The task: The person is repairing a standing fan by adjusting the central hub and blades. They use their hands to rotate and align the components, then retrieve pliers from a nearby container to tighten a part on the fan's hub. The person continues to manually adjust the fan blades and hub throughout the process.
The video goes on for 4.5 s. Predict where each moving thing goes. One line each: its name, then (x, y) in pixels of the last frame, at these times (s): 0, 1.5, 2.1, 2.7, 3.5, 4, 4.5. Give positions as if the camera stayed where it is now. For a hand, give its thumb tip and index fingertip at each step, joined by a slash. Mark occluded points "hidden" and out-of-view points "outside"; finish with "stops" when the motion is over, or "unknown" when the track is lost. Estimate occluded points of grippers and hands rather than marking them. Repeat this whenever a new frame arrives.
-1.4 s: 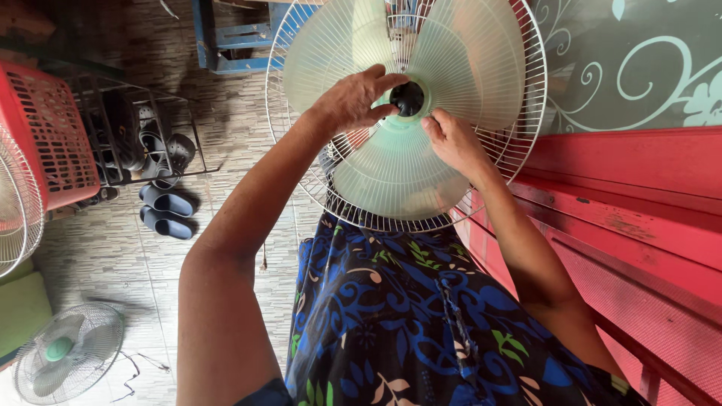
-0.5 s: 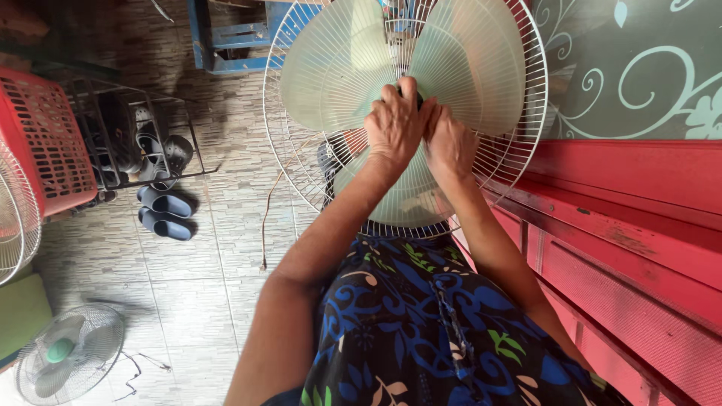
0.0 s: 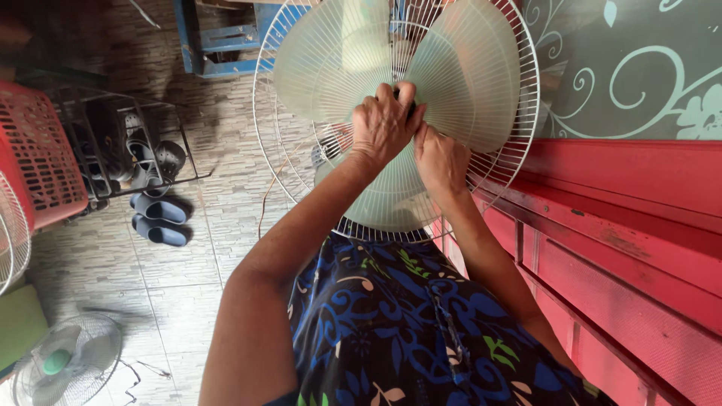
translucent green three-blade fan rotor: (398, 111) (394, 110) (393, 127) (393, 127) (393, 127) (399, 111) (397, 111)
left hand: (422, 104)/(397, 92) (356, 177)/(357, 169) (288, 203)/(279, 174) (235, 246)/(226, 232) (349, 182)/(352, 161) (423, 130)/(390, 54) (413, 129)/(403, 76)
right hand: (419, 125)/(422, 138) (441, 132)/(455, 141) (352, 196)/(356, 192) (310, 241)/(319, 242) (468, 150)/(478, 144) (436, 170)/(427, 169) (427, 160)/(423, 147)

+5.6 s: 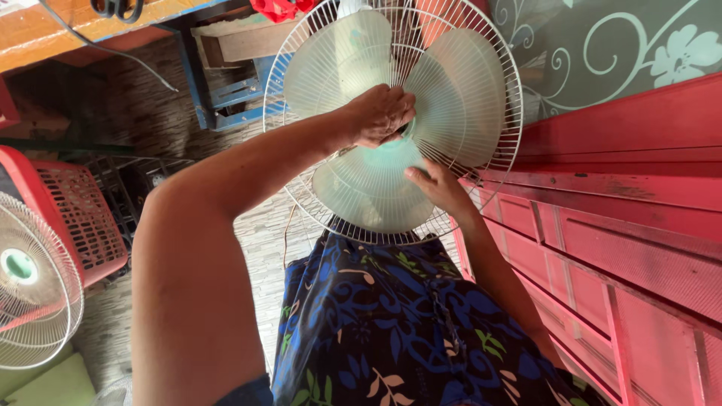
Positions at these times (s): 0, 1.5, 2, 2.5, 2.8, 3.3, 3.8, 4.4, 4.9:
black fan hub knob: (400, 124) (396, 116) (396, 116) (396, 116) (396, 116) (396, 116) (402, 111) stops
translucent green three-blade fan rotor: (393, 124) (394, 120) (395, 121) (397, 123) (398, 117) (397, 116) (400, 114) stops
black-handled knife: hidden hidden (490, 151) (435, 161) (451, 78) hidden hidden hidden hidden
left hand: (398, 138)/(397, 112) (403, 149)/(371, 97) (408, 142)/(363, 113) (405, 158)/(371, 111) (408, 159)/(374, 108) (408, 130)/(388, 99) (409, 132)/(393, 101) (408, 129)/(394, 90) (403, 129)/(384, 86)

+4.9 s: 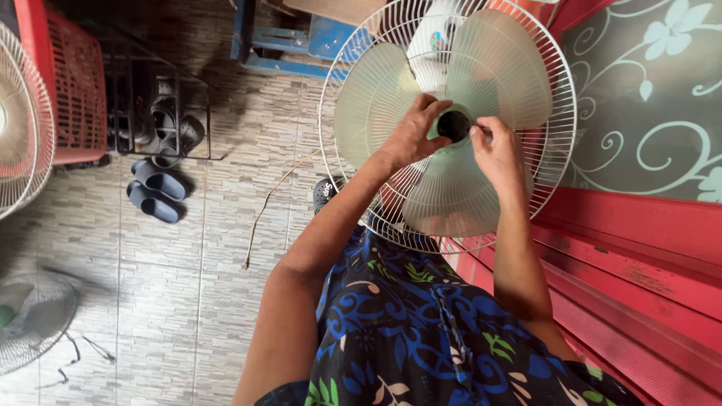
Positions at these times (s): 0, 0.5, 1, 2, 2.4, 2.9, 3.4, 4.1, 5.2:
black fan hub knob: (452, 125) (453, 127) (453, 128) (474, 121) (482, 111) (466, 106) hidden hidden hidden
white wire front fan grille with green center: (9, 120) (9, 120) (9, 120) (9, 120) (9, 120) (9, 120) (9, 120) (9, 120) outside
left hand: (445, 145)/(447, 97) (445, 145)/(446, 102) (436, 153)/(437, 111) (335, 197)/(349, 164) (353, 206)/(346, 167) (366, 213)/(354, 173) (265, 247)/(248, 232) (127, 327)/(114, 324) (5, 378)/(5, 374)
right hand: (472, 128)/(479, 120) (463, 141)/(476, 119) (491, 138)/(481, 114) (476, 134)/(496, 118) (478, 121)/(507, 102) (466, 101)/(488, 81) (218, 184)/(213, 171) (31, 176)/(104, 166) (2, 310)/(12, 294)

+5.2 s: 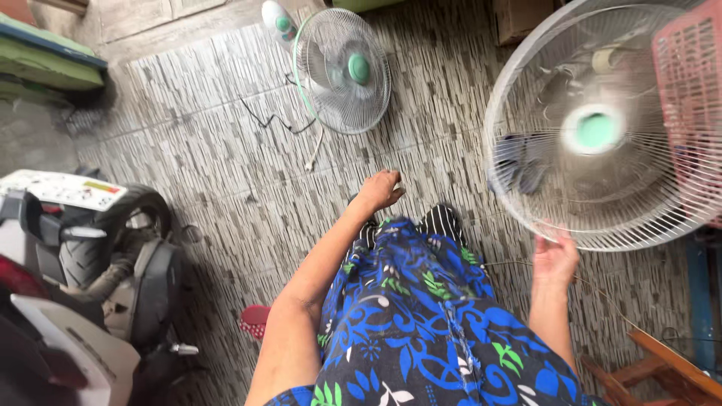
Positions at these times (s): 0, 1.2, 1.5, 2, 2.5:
white wire front fan grille with green center: (596, 129) (422, 47) (418, 46) (431, 44) (431, 44)
left hand: (403, 192)/(397, 181) (341, 113)/(324, 90) (336, 104)/(315, 80) (330, 107)/(313, 85) (316, 89)/(304, 82)
right hand: (562, 230)/(560, 216) (424, 84)/(409, 85) (409, 80)/(401, 78) (396, 75)/(397, 79) (348, 78)/(358, 65)

